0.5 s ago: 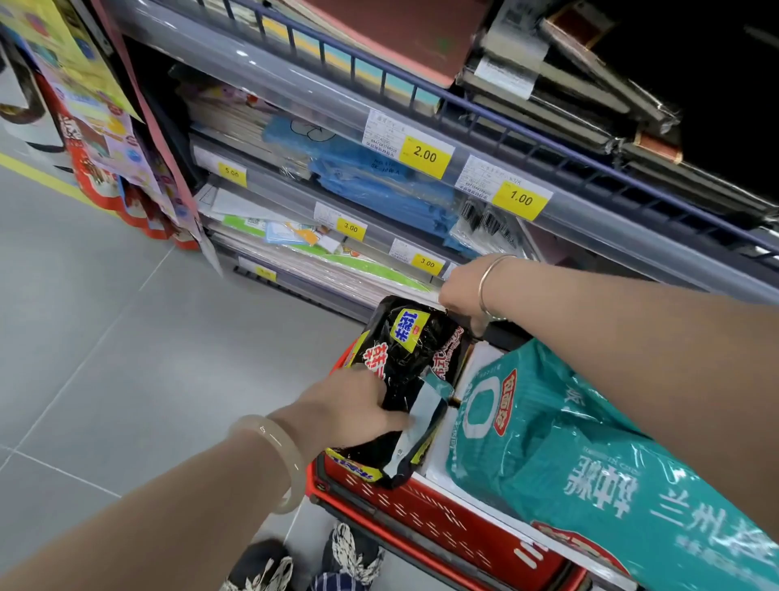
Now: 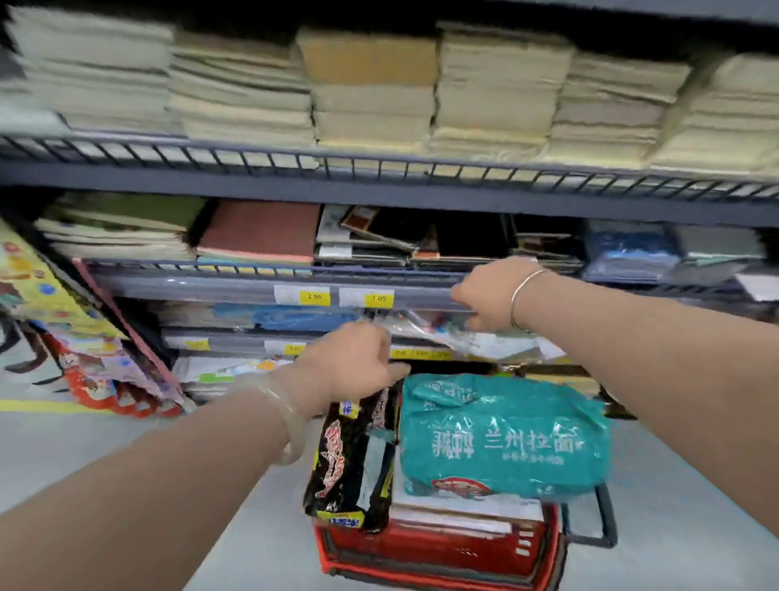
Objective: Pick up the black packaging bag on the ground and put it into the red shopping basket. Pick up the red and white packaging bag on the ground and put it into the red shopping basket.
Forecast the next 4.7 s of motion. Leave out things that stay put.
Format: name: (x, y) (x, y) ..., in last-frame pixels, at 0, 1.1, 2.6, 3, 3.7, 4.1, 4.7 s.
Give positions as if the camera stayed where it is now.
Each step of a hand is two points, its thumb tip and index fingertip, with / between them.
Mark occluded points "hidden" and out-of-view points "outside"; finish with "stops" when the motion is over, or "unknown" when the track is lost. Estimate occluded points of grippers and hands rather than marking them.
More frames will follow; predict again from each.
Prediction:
left hand: (412, 361)/(382, 365) outside outside outside outside outside unknown
right hand: (460, 314)/(458, 295) outside outside outside outside outside unknown

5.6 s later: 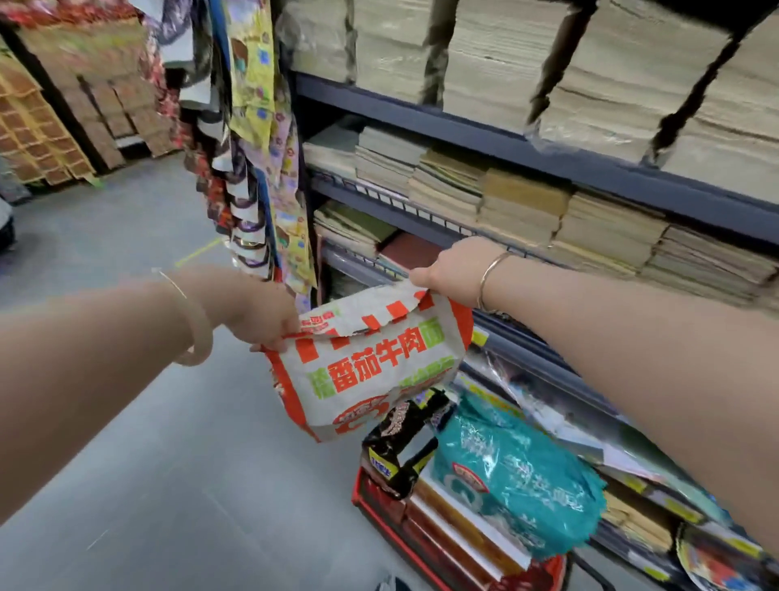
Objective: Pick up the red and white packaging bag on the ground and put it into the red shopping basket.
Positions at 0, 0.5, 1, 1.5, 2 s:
red and white packaging bag: (369, 358) (382, 359) (405, 382) (412, 401) (409, 399)
left hand: (285, 342)/(262, 345) (332, 383)/(324, 373) (369, 399)/(355, 395) (386, 431)/(373, 431) (397, 404)/(400, 385)
right hand: (443, 270)/(416, 268) (418, 300)/(407, 299) (437, 332)/(435, 331) (450, 350)/(434, 343) (430, 368)/(431, 339)

